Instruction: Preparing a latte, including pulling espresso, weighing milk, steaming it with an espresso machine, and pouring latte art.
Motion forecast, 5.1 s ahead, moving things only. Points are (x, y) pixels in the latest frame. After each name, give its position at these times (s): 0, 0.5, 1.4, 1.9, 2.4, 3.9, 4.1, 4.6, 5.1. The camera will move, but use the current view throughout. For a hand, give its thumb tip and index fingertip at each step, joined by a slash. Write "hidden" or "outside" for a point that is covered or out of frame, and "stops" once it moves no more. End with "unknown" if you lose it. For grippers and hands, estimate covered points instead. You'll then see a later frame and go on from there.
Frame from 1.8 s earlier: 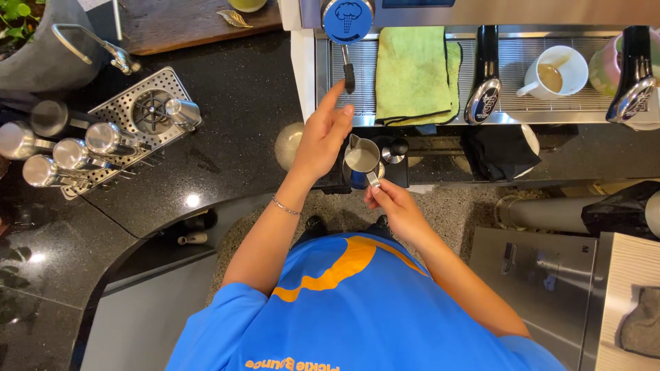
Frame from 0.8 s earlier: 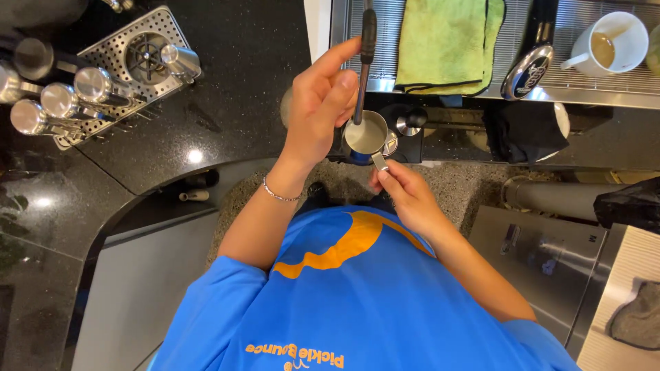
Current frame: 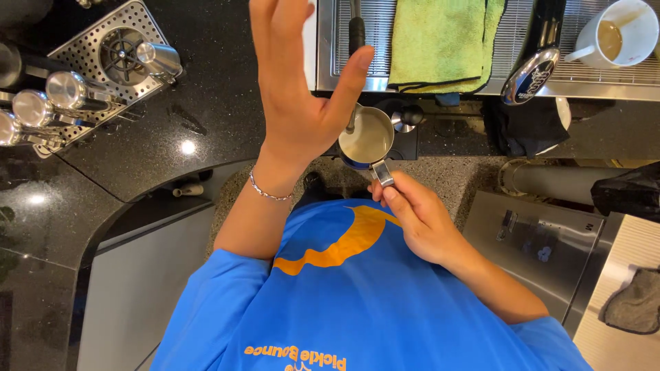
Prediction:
blue steam knob: hidden (363, 3) outside outside outside stops
left hand: (366, 47)/outside (376, 9)/outside outside (405, 4)/outside (327, 119)/(372, 101) (322, 124)/(370, 109) (323, 125)/(369, 109) (322, 126)/(369, 112) (324, 126)/(365, 108)

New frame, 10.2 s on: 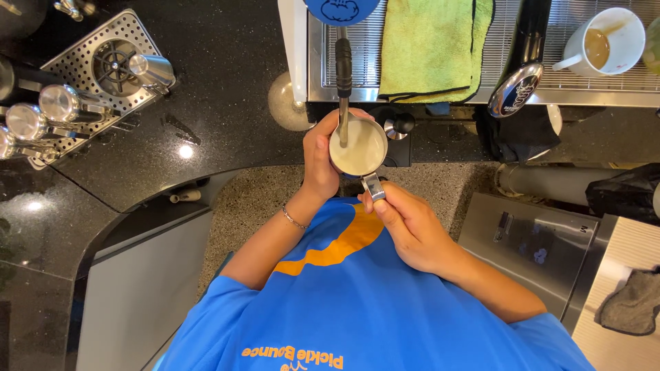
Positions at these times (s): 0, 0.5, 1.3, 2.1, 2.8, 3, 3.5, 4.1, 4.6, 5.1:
blue steam knob: (341, 7) (341, 7) (341, 7) (341, 7) (341, 7) (341, 7) (341, 7) (357, 11) outside outside
left hand: (317, 136)/(363, 117) (316, 136)/(363, 117) (318, 134)/(363, 117) (320, 142)/(366, 119) (319, 142)/(342, 95) (322, 140)/(342, 91) (300, 144)/(331, 82) (306, 154)/outside (327, 165)/(315, 82) (368, 176)/(343, 108)

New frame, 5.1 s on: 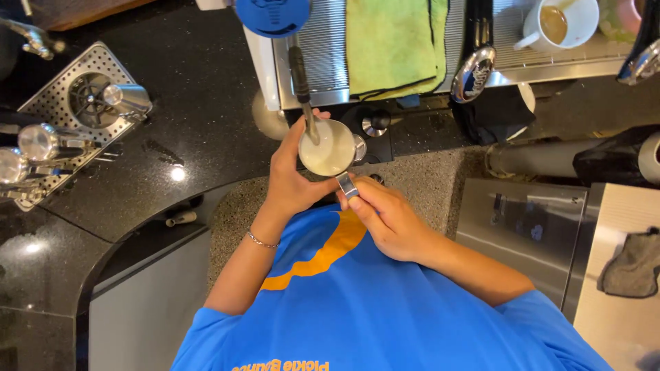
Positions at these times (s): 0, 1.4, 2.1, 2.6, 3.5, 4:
small steel milk pitcher: (327, 148) (342, 135) (333, 135) (311, 145) (322, 138) (319, 133)
steam wand with black grip: (298, 73) (298, 73) (298, 73) (298, 73) (318, 74) (322, 59)
black cloth: (493, 115) (506, 102) (444, 137) (368, 126) (370, 142) (369, 143)
left hand: (350, 174)/(317, 111) (357, 164)/(333, 95) (341, 159)/(323, 109) (320, 161)/(296, 126) (332, 156)/(303, 122) (328, 151)/(303, 116)
right hand: (352, 200)/(346, 204) (492, 108)/(503, 99) (471, 145)/(465, 114) (391, 122)/(376, 115) (368, 108)/(364, 125) (376, 96)/(372, 121)

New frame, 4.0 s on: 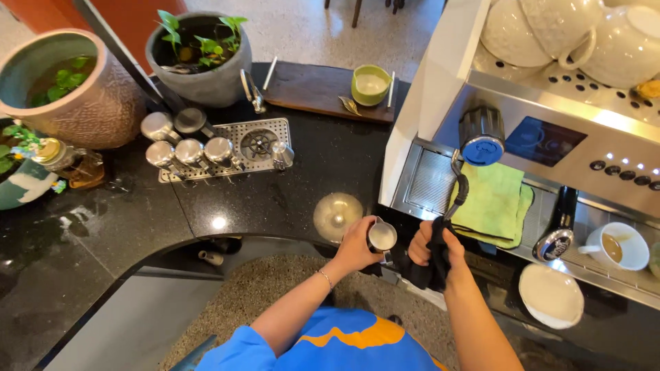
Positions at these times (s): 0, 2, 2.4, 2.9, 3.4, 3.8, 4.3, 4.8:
small steel milk pitcher: (382, 237) (379, 257) (393, 261) (360, 240) (319, 225) (297, 220) (280, 214) (280, 216)
steam wand with black grip: (461, 190) hidden hidden (489, 210) stops
blue steam knob: (482, 150) (451, 175) hidden hidden hidden hidden hidden hidden
black cloth: (428, 260) (525, 284) stops
left hand: (382, 254)/(376, 219) (474, 188)/(470, 179) (498, 200)/(478, 164) (504, 188)/(487, 167) (327, 216)/(324, 194) (202, 186)/(177, 178) (200, 148)/(165, 131) (190, 144)/(158, 125)
right hand: (448, 229)/(438, 245) (376, 262)/(382, 228) (378, 261)/(386, 237) (361, 266)/(366, 235) (310, 246)/(311, 210) (291, 236)/(299, 208) (270, 229)/(286, 202) (270, 232)/(286, 203)

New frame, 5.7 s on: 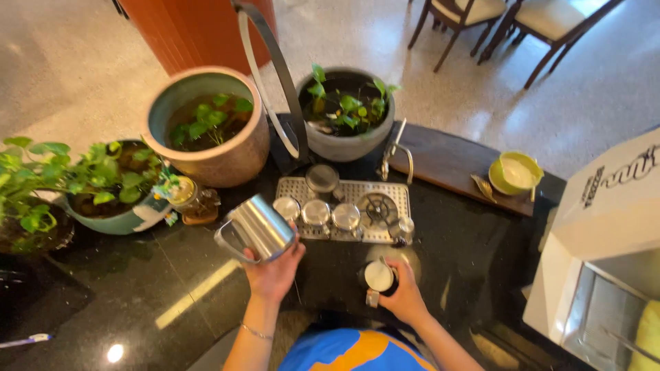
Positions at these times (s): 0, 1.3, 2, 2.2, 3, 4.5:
small steel milk pitcher: (381, 277) (379, 262) stops
larger steel pitcher: (260, 228) (338, 250) (339, 249) (340, 249) (343, 247) (346, 248)
left hand: (244, 252)/(274, 219) (341, 275)/(347, 237) (343, 279)/(348, 237) (343, 278)/(348, 237) (347, 280)/(349, 239) (351, 280)/(352, 240)
right hand: (371, 292)/(387, 263) (377, 279)/(387, 251) (377, 280)/(377, 250) (378, 280)/(376, 250) (382, 276)/(372, 251) (385, 277)/(370, 252)

